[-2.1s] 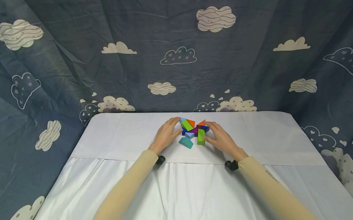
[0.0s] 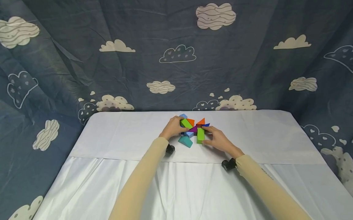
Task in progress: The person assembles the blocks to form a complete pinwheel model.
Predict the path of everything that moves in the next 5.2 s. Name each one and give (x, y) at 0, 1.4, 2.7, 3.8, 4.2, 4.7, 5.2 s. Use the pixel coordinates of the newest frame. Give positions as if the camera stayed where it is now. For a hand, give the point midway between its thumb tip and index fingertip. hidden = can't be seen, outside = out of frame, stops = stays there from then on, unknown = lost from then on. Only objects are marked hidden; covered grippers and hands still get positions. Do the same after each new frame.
green rectangular block: (186, 124) (188, 132) (197, 148) (199, 150) stops
green rectangular block: (201, 136) (201, 149) (201, 166) stops
left hand: (191, 123) (193, 130) (202, 147) (204, 162) (205, 165) stops
right hand: (207, 134) (206, 147) (206, 166) (216, 144) (216, 134) (215, 126) (215, 124)

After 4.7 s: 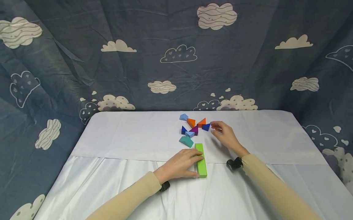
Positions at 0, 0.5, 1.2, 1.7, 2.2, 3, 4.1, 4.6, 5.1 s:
dark blue triangular block: (206, 127) (206, 127) (206, 128) (207, 128) (207, 131) (200, 139) (197, 141) stops
right hand: (216, 126) (216, 124) (213, 125) (214, 127) (215, 129) (208, 137) (204, 140) (205, 132) (202, 129)

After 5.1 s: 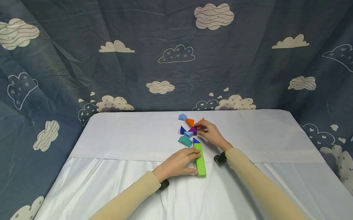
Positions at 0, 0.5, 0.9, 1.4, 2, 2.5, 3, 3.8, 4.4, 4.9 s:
purple triangular block: (194, 130) (194, 130) (194, 130) (198, 131) (201, 136) (201, 138) stops
right hand: (200, 128) (199, 129) (201, 130) (205, 130) (208, 136) (207, 138) (203, 138) (205, 137) (207, 137) (205, 132)

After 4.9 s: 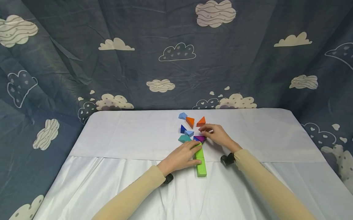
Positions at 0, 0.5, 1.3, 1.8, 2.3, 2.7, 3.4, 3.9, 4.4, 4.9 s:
light blue triangular block: (190, 133) (190, 133) (190, 133) (191, 133) (197, 132) (196, 132) (197, 133) stops
right hand: (205, 131) (199, 131) (198, 131) (200, 130) (205, 130) (203, 129) (202, 131) (203, 132) stops

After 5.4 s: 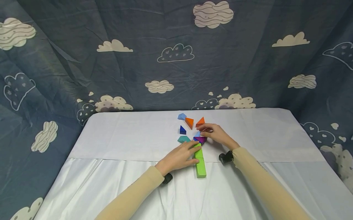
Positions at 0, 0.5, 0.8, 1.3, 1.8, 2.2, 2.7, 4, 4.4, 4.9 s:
orange triangular block: (201, 122) (201, 122) (201, 122) (200, 123) (199, 125) (197, 129) (196, 130) stops
right hand: (203, 131) (208, 121) (208, 120) (207, 121) (205, 123) (203, 126) (202, 127) (199, 130) (202, 128) (204, 130)

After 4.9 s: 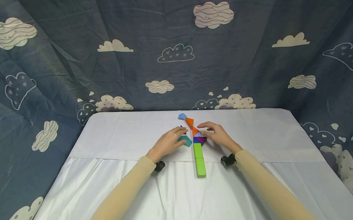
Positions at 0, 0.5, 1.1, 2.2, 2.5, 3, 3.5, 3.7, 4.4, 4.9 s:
dark blue triangular block: (181, 127) (181, 127) (183, 131) (181, 131) (180, 131) (179, 131) (184, 131) (187, 131) (189, 133) (190, 134)
left hand: (192, 136) (186, 130) (188, 129) (187, 130) (187, 129) (186, 129) (190, 129) (193, 130) (194, 131) (193, 135)
right hand: (204, 130) (203, 135) (201, 141) stops

